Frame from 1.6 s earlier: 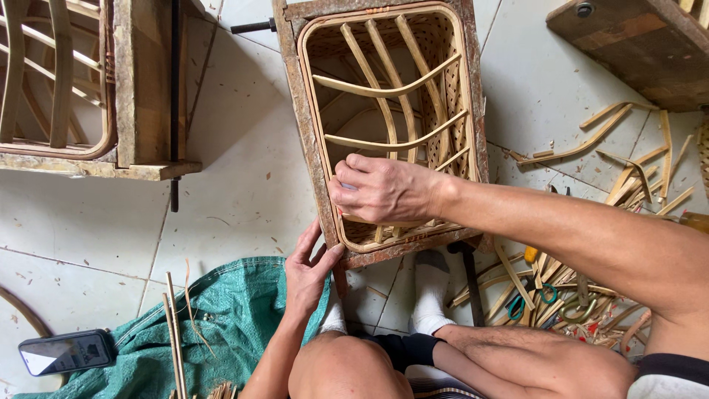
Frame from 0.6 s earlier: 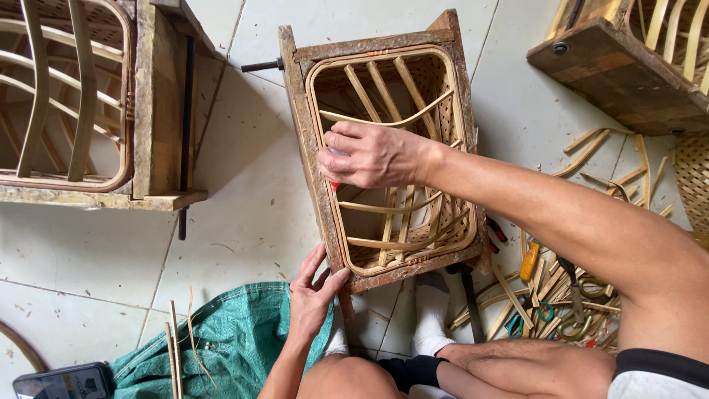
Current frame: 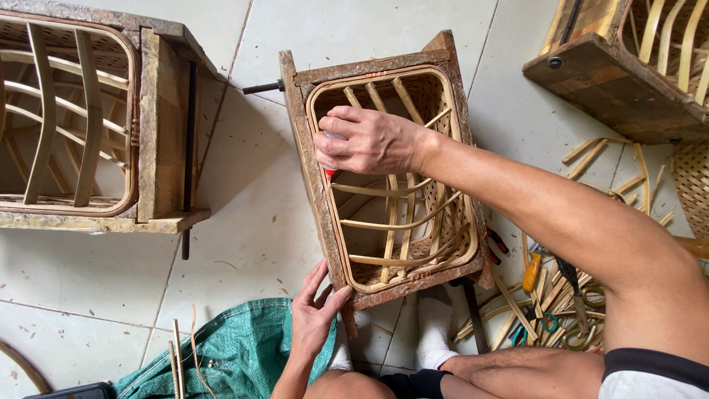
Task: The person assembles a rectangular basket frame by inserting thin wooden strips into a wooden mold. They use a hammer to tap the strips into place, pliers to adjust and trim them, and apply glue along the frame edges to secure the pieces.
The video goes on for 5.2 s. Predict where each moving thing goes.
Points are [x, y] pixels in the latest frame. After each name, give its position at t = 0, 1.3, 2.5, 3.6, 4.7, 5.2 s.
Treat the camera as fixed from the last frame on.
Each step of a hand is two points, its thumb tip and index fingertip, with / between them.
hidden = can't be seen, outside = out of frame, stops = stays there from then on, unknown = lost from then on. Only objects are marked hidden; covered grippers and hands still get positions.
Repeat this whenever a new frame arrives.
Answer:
small glue bottle with red nozzle: [331, 155] [317, 79] [380, 89] [423, 86] [463, 143] [452, 150]
wooden mold with woven basket frame: [387, 177] [387, 187] [383, 195] [373, 196] [356, 199] [343, 198]
left hand: [345, 291]/[328, 258] [343, 295]/[326, 262] [340, 297]/[322, 264] [330, 301]/[315, 271] [322, 304]/[312, 267] [310, 305]/[298, 270]
right hand: [327, 159]/[320, 151] [311, 73]/[312, 73] [388, 88]/[392, 73] [436, 84]/[437, 71] [462, 148]/[459, 147] [455, 146]/[445, 160]

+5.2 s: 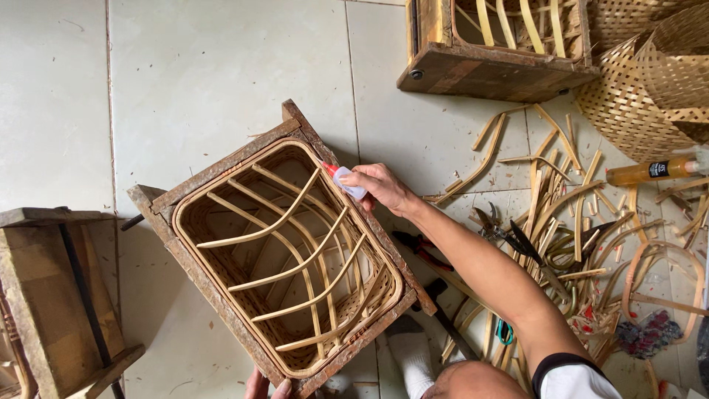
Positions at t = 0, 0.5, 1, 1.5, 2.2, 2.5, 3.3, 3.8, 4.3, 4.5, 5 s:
small glue bottle with red nozzle: [348, 181] [345, 175] [367, 208] [371, 215] [391, 243] [395, 254] [410, 280] [421, 304] [435, 309] [427, 292] [422, 291]
wooden mold with woven basket frame: [286, 255] [287, 255] [285, 252] [284, 251] [280, 249] [277, 248] [272, 245] [267, 242] stops
left hand: [288, 377]/[266, 345] [287, 379]/[266, 344] [285, 380]/[263, 348] [285, 379]/[264, 348] [286, 382]/[264, 354] [285, 385]/[262, 357] [280, 385]/[258, 357] [278, 387]/[256, 357] [302, 391]/[266, 361] stops
right hand: [346, 179]/[349, 191] [344, 172]/[345, 187] [368, 208]/[364, 216] [371, 213]/[371, 224] [392, 242]/[390, 252] [397, 254]/[393, 264] [410, 279]/[408, 289] [423, 303]/[421, 312] [439, 322]/[438, 291] [439, 297]/[429, 276] [438, 288]/[424, 276]

